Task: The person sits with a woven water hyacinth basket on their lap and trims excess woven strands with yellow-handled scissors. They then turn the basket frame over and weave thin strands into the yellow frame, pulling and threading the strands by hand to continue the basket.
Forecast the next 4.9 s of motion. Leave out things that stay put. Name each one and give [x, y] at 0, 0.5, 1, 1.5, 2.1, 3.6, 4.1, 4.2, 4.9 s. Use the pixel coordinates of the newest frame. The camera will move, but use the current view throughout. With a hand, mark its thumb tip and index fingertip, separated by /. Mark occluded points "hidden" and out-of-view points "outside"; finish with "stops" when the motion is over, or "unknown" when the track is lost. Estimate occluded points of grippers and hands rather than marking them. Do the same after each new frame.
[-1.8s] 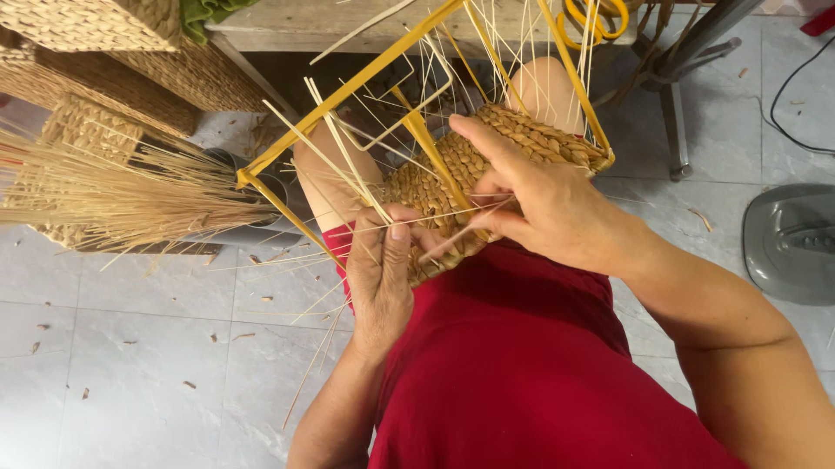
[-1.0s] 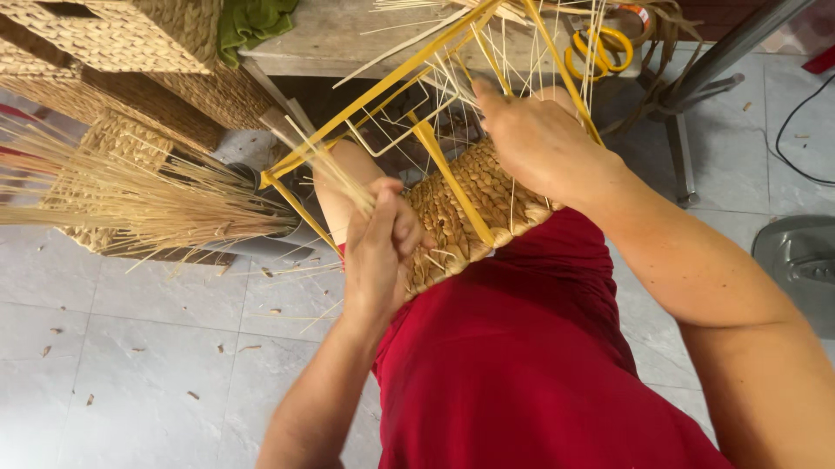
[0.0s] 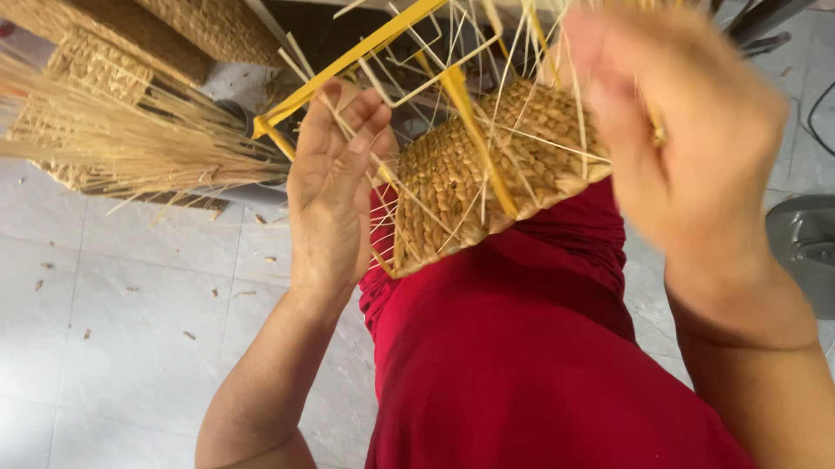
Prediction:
yellow wire basket frame with woven base: [463, 130] [474, 116] [464, 31] [462, 59] [474, 94] [464, 99] [475, 104] stops
left hand: [361, 134]/[341, 78] [349, 306]/[346, 233] [337, 230]/[330, 200] [254, 148]/[279, 107] [330, 150]/[323, 138] [311, 130]/[299, 133] [338, 129]/[327, 111] [336, 128]/[326, 113] [339, 128]/[330, 104]
right hand: [594, 112]/[573, 92] [424, 247]/[410, 230] [601, 18]/outside [653, 37]/[663, 5] [608, 113]/[613, 99] [650, 105]/[642, 91] [644, 77]/[637, 69] [646, 64]/[640, 55] unknown

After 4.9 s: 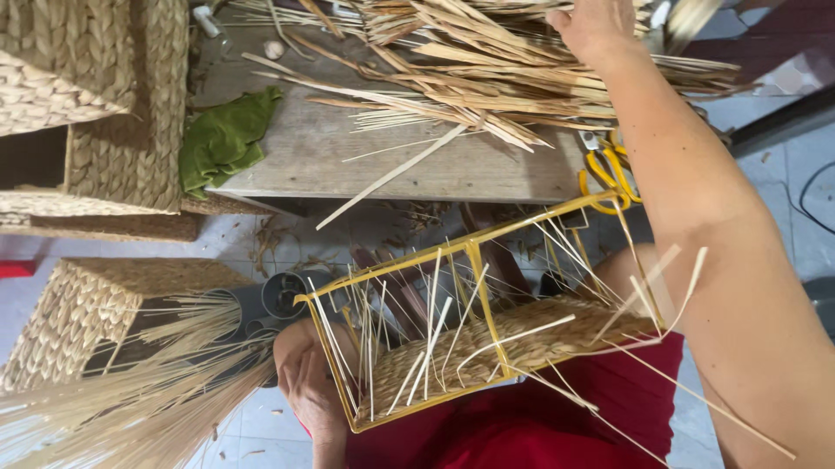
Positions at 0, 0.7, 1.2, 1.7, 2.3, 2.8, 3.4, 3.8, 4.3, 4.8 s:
tied bundle of dried hyacinth stalks: hidden hidden [600, 243] outside outside outside outside outside outside outside
left hand: [340, 364]/[327, 343] [331, 363]/[326, 353] outside outside outside outside outside outside outside outside

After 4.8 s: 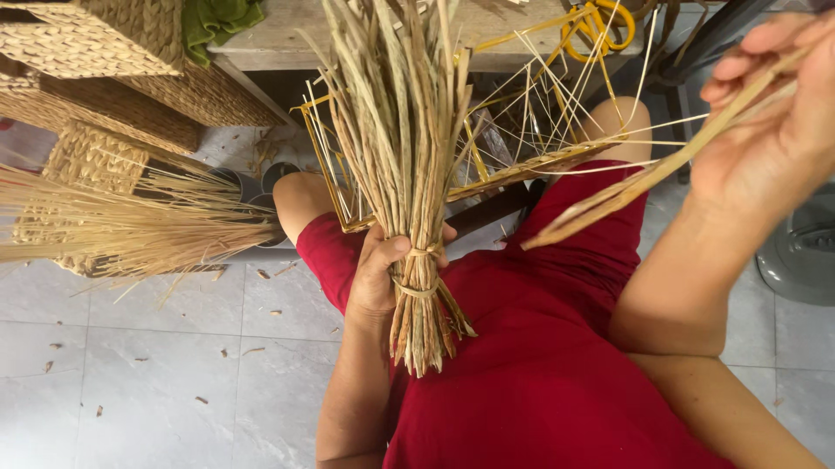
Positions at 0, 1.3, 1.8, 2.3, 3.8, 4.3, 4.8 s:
tied bundle of dried hyacinth stalks: [404, 156] [415, 160] [161, 10] hidden hidden hidden hidden
single hyacinth weaving strand: hidden [600, 72] [683, 140] [750, 197] [228, 167] [237, 157] [428, 110]
pair of loose hyacinth strands: [691, 150] [619, 137] [690, 167] [751, 193] hidden outside hidden
left hand: [403, 239]/[430, 209] [416, 256]/[428, 216] [206, 86]/[241, 50] outside [307, 220]/[326, 207] [346, 256]/[349, 247] [436, 225]/[431, 223]
right hand: [787, 33]/[758, 48] [693, 9]/[687, 44] unknown

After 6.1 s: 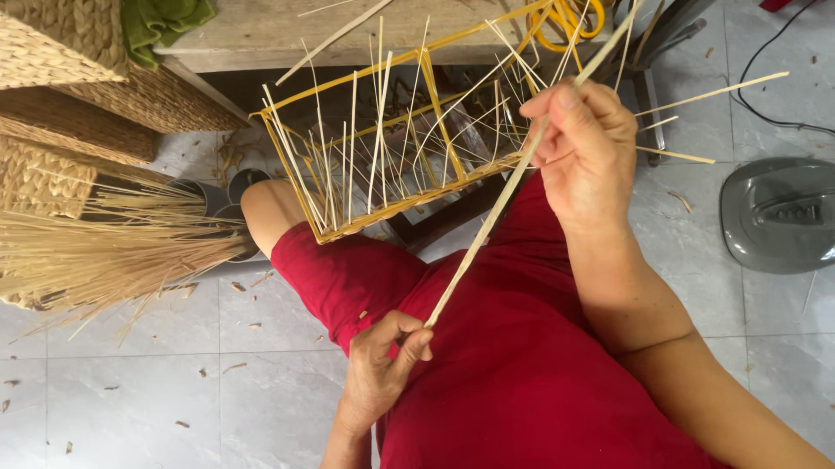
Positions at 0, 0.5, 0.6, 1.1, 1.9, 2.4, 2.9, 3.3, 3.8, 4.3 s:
yellow wire basket frame with woven base: [441, 124] [441, 124] [441, 124] [449, 133] [442, 138] [447, 141] [450, 143] [447, 143] [442, 144] [439, 147]
single hyacinth weaving strand: [515, 176] [593, 187] [582, 250] [392, 246] [380, 244] [381, 244] [373, 243] [357, 240] [346, 240] [365, 252]
left hand: [431, 332]/[423, 335] [354, 295]/[355, 285] [327, 273]/[324, 264] [339, 244]/[328, 215] [343, 234]/[334, 224] [343, 235]/[334, 225] [346, 238]/[334, 225] [315, 234]/[322, 219] [304, 241]/[313, 235] [315, 255]/[315, 244]
right hand: [571, 100]/[547, 123] [576, 203]/[554, 215] [529, 262]/[517, 274] [399, 245]/[398, 258] [396, 247]/[398, 260] [394, 248]/[395, 258] [379, 248]/[382, 256] [359, 242]/[363, 253] [348, 244]/[358, 252] [382, 267]/[370, 245]

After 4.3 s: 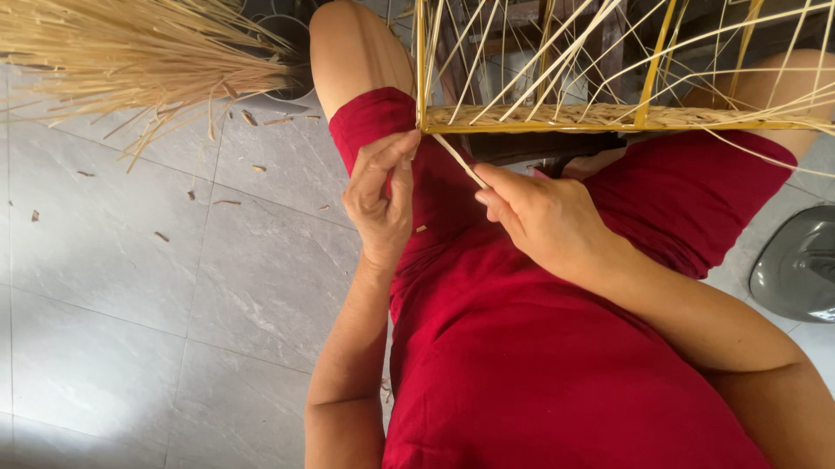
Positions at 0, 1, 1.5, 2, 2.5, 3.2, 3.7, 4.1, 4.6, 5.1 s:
yellow wire basket frame with woven base: [626, 68] [655, 76] [711, 46] [726, 56] [686, 87] [648, 88] [646, 89] [643, 92] [656, 93] [666, 100]
single hyacinth weaving strand: [470, 172] [426, 81] outside outside [488, 55] [436, 54] [438, 47] [433, 55] [435, 63] [446, 87]
left hand: [405, 150]/[411, 136] [419, 136]/[416, 127] [424, 134]/[417, 127] [425, 136]/[419, 126] [424, 134]/[417, 124] [424, 135]/[417, 130] [431, 134]/[428, 123] [429, 135]/[422, 120] [426, 134]/[426, 127] [429, 128]/[429, 126]
right hand: [482, 199]/[479, 165] outside/[433, 1] outside unknown

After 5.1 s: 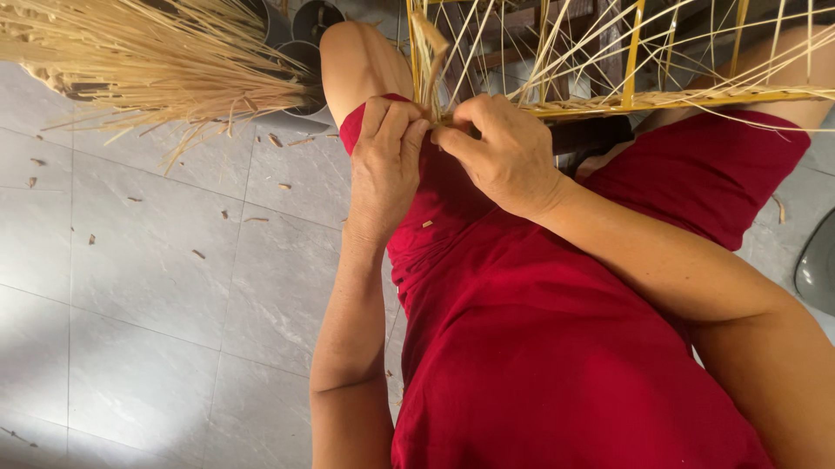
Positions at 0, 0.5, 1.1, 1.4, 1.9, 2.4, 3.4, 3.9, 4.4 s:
yellow wire basket frame with woven base: [624, 59] [624, 55] [629, 55] [630, 53] [627, 41] [591, 47] [661, 45] [644, 51] [646, 55]
single hyacinth weaving strand: [433, 78] [457, 192] [462, 258] [541, 282] [504, 282] [434, 29] [448, 42] [444, 39] [453, 45]
left hand: [421, 118]/[421, 116] [427, 121]/[419, 107] [429, 122]/[421, 110] [427, 125]/[433, 114] [436, 138]/[443, 108] [437, 118]/[438, 106] [436, 117]/[440, 112] [435, 119]/[440, 112] [455, 126]/[443, 118]
right hand: [450, 135]/[444, 135] [526, 301]/[506, 298] [475, 294]/[460, 288] [551, 328]/[538, 308] [490, 323]/[473, 302] outside unknown

